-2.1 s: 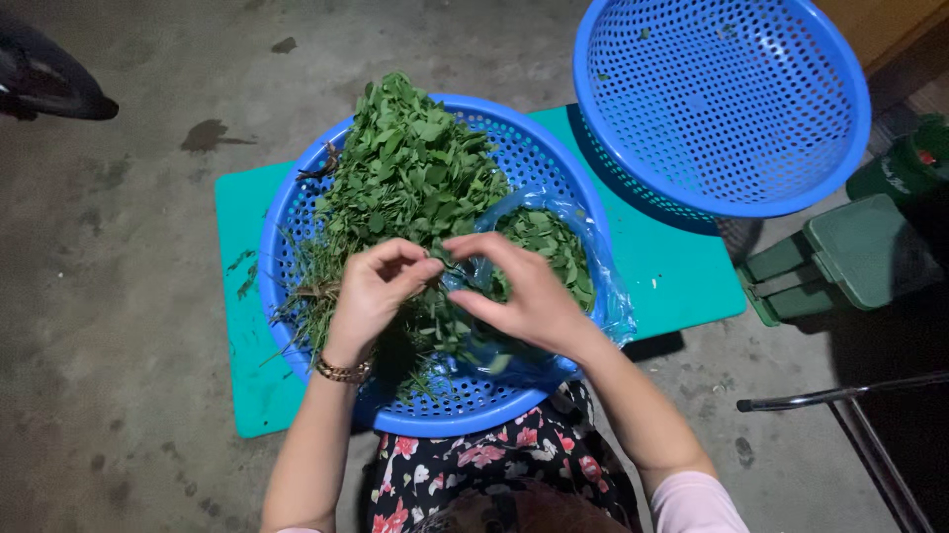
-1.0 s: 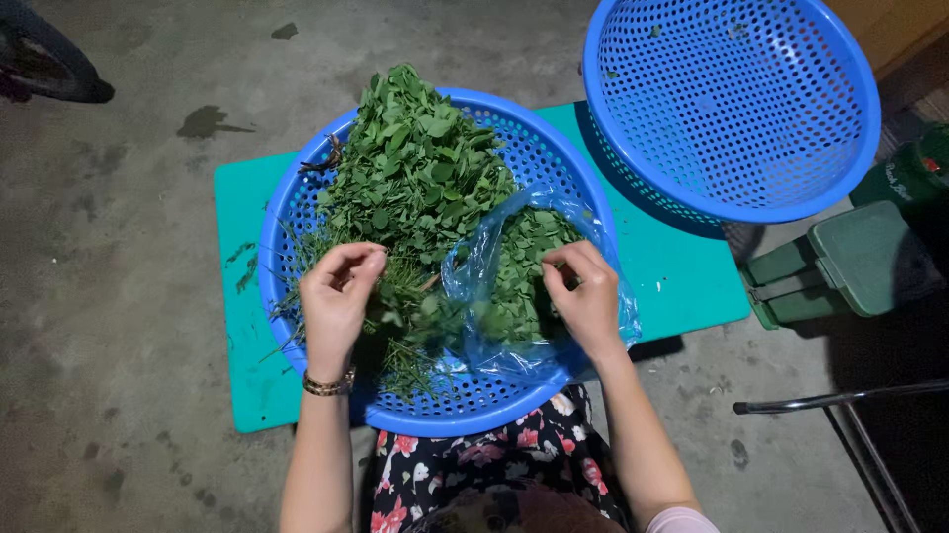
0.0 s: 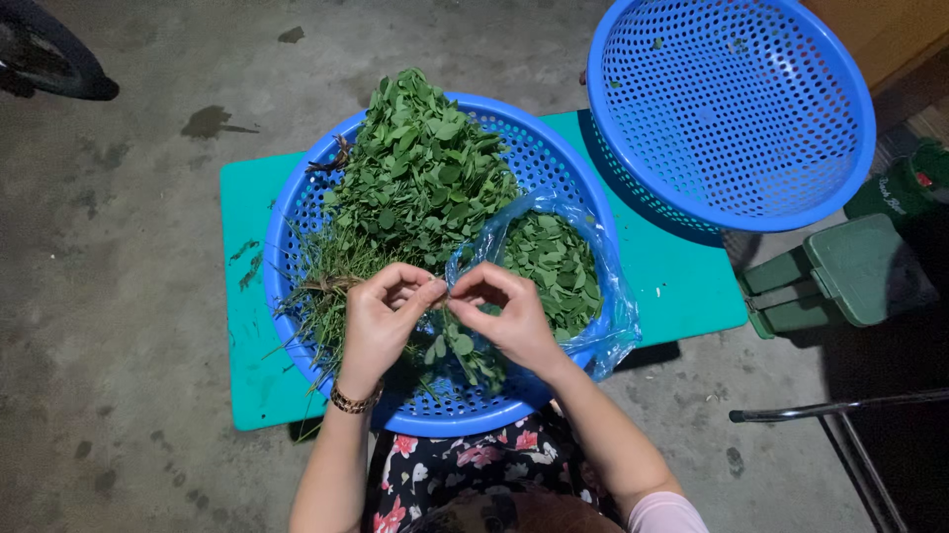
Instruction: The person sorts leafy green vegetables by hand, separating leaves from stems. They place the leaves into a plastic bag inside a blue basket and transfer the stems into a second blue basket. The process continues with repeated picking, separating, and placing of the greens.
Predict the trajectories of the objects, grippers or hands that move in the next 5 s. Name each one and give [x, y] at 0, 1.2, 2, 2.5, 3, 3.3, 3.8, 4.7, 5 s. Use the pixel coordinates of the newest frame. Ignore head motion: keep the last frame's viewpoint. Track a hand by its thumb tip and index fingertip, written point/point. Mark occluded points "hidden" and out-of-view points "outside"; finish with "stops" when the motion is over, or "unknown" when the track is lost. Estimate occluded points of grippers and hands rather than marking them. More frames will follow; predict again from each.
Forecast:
leafy green sprig: [455, 333] [429, 315] [461, 347] [382, 336] [460, 326] [450, 315] [430, 318] [436, 343] hidden
left hand: [437, 287]/[434, 284] [373, 256]/[366, 262] [405, 281]/[414, 280] [324, 279]/[328, 285] [422, 291]/[419, 293] [427, 294]/[425, 295] [385, 296]/[384, 296] [442, 347]/[438, 330] [412, 270]/[398, 257]
right hand: [453, 306]/[457, 296] [477, 334]/[482, 329] [439, 316]/[429, 332] [540, 293]/[538, 302] [532, 284]/[528, 284] [463, 330]/[460, 318] [470, 352]/[474, 352] [615, 296]/[623, 268] [639, 292]/[649, 266]

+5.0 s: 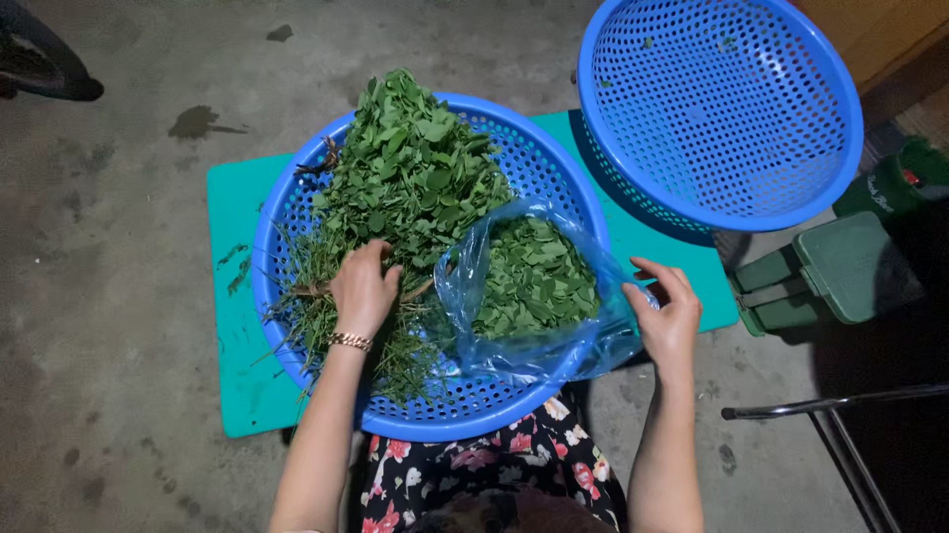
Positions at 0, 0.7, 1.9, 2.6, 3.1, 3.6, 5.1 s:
leafy green sprig: hidden [432, 240] [361, 305] [405, 321] [401, 322] [409, 313] [439, 317]
left hand: [400, 267]/[385, 254] [395, 255]/[398, 247] [280, 289]/[288, 289] [374, 293]/[376, 283] [380, 284]/[384, 280] [370, 279]/[371, 272] [403, 288]/[404, 282]
right hand: [627, 288]/[637, 262] [568, 292]/[571, 278] [452, 253]/[441, 242] [406, 268]/[397, 262] [424, 309]/[432, 319] [543, 272]/[542, 256] [554, 266]/[555, 242]

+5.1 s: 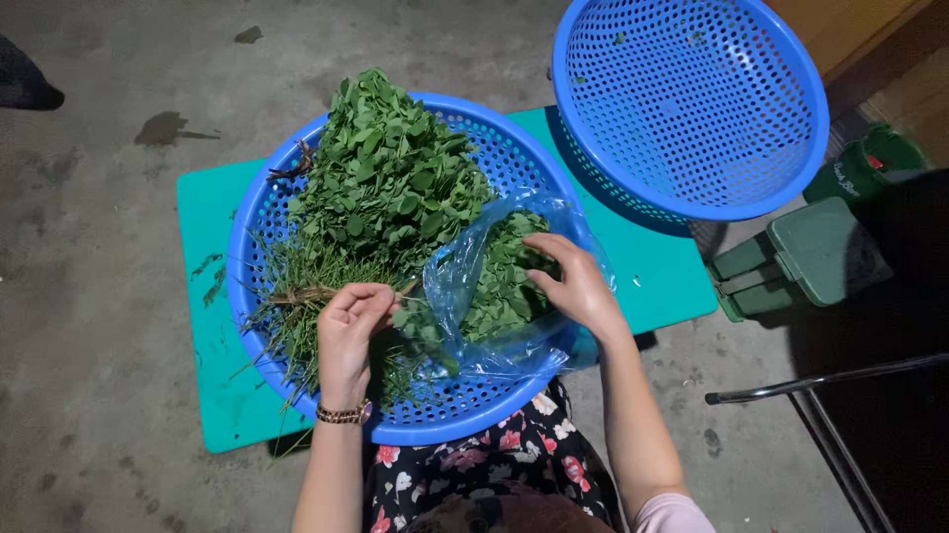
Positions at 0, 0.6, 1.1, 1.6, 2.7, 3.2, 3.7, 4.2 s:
leafy green sprig: [421, 323] [426, 320] [389, 365] [384, 348] hidden hidden hidden hidden
leafy green sprig: hidden hidden hidden hidden [358, 241] [416, 320] [442, 330] [427, 332]
left hand: [383, 296]/[384, 290] [414, 307]/[410, 305] [357, 363]/[354, 358] [379, 345]/[362, 329] [321, 246]/[325, 243] [411, 306]/[414, 300] [421, 334]/[420, 332] [410, 326]/[411, 321]
right hand: [532, 266]/[532, 243] [431, 307]/[422, 320] [523, 282]/[518, 287] [526, 273]/[532, 271] [493, 287]/[498, 285] [418, 319]/[422, 299] [469, 328]/[467, 321] [528, 278]/[528, 273]

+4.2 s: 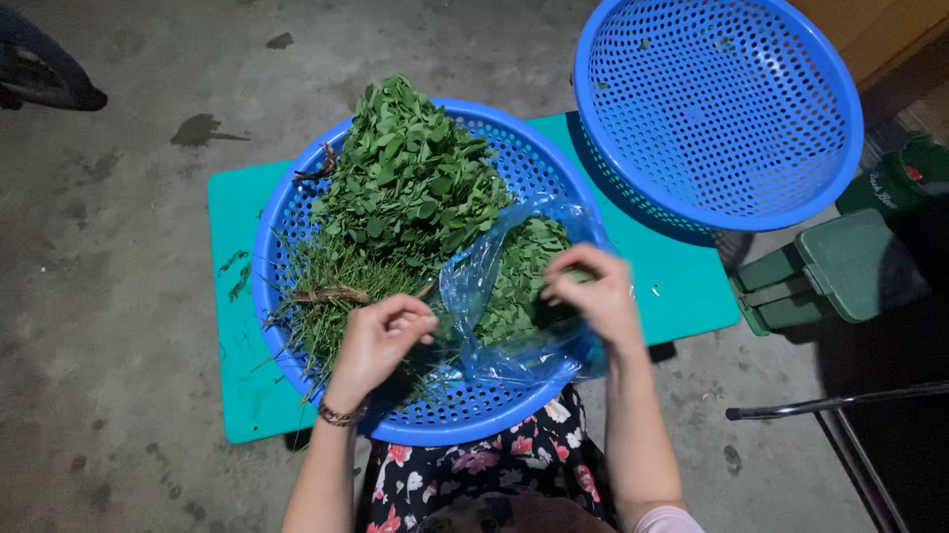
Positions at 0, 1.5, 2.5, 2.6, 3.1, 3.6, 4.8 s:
leafy green sprig: [445, 330] [499, 286] hidden hidden hidden hidden hidden
leafy green sprig: hidden hidden hidden [421, 226] [434, 220] [469, 284] [474, 332]
left hand: [428, 324]/[429, 319] [483, 285]/[481, 277] [406, 258]/[393, 251] [404, 257]/[395, 250] [374, 234]/[373, 235] [393, 269]/[396, 262] [451, 285]/[455, 282]
right hand: [549, 281]/[549, 276] [517, 270]/[521, 264] [539, 280]/[541, 266] [541, 283]/[543, 270] [529, 281]/[529, 270] [510, 274]/[512, 262] [477, 300]/[474, 296]

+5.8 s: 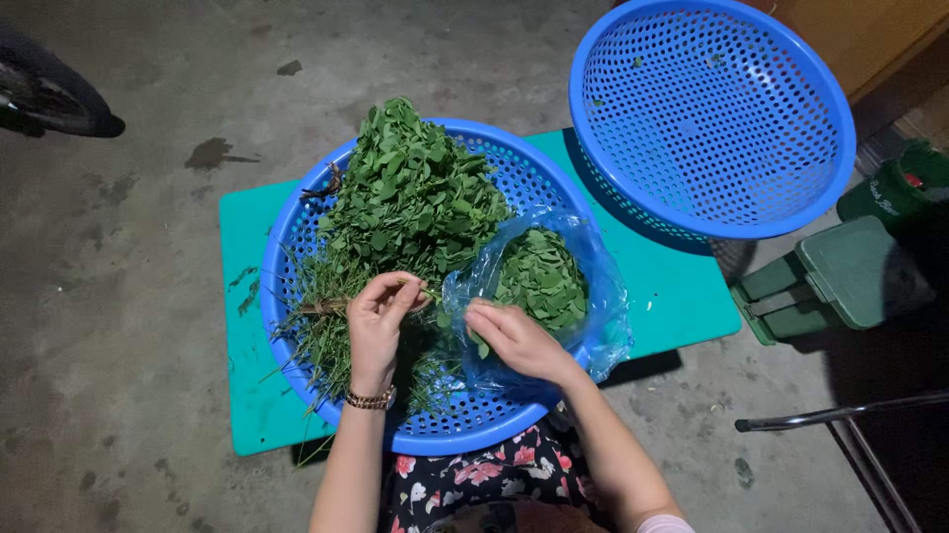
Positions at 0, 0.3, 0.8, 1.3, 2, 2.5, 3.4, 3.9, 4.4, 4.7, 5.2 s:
leafy green sprig: [457, 314] [420, 306] [494, 308] [496, 325] [389, 359] [411, 348] hidden hidden hidden hidden hidden
leafy green sprig: hidden hidden hidden hidden hidden hidden [418, 267] [445, 314] [438, 352] hidden hidden
left hand: [412, 285]/[417, 279] [367, 271]/[370, 265] [419, 286]/[423, 277] [436, 293]/[435, 285] [366, 342]/[359, 327] [418, 356]/[417, 353] [402, 272]/[400, 269] [436, 324]/[429, 310] [425, 352]/[421, 348] [405, 274]/[403, 264] [400, 286]/[397, 279]
right hand: [468, 318]/[469, 328] [514, 309]/[520, 310] [542, 272]/[538, 263] [478, 304]/[460, 301] [551, 285]/[553, 282] [517, 315]/[520, 279] [534, 298]/[540, 284] [452, 336]/[446, 307] [533, 314]/[530, 297] [542, 305]/[539, 284] [537, 302]/[538, 292]

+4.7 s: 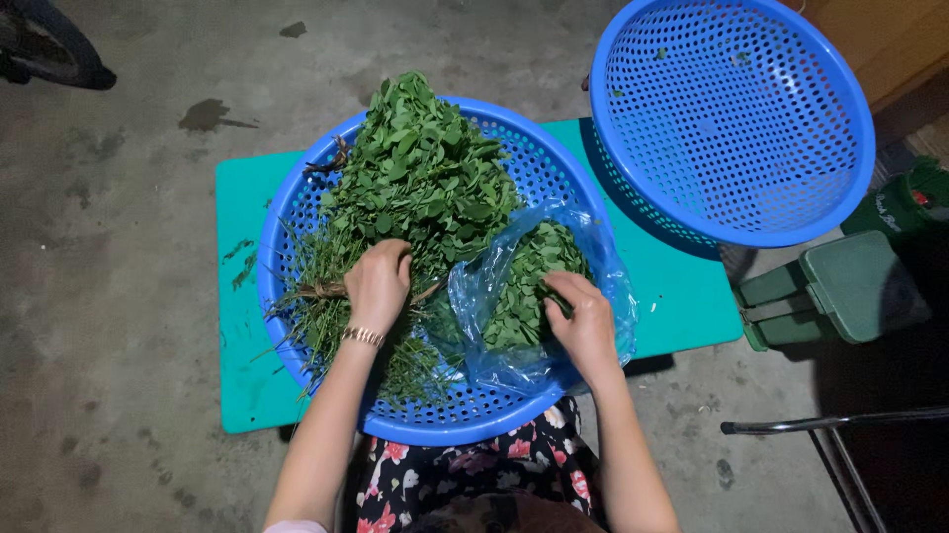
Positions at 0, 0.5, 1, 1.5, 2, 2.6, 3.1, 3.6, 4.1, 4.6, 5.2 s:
leafy green sprig: [430, 237] [446, 245] [460, 304] [450, 353] [469, 302] [433, 283] [518, 317] [540, 324] [536, 309] [519, 296] [443, 251]
left hand: [408, 257]/[406, 248] [403, 270]/[400, 263] [421, 317]/[423, 303] [434, 309]/[436, 303] [412, 247]/[417, 245] [394, 231]/[401, 235] [502, 261]/[505, 259] [514, 266]/[513, 267] [500, 251]/[500, 251] [517, 257]/[510, 260] [395, 212]/[395, 218]
right hand: [548, 301]/[547, 279] [543, 298]/[545, 288] [477, 314]/[469, 293] [458, 331]/[455, 320] [514, 307]/[523, 306] [593, 281]/[598, 280] [591, 288]/[592, 279] [565, 282]/[569, 277] [554, 283]/[558, 279] [529, 289]/[534, 275] [583, 291]/[588, 289]

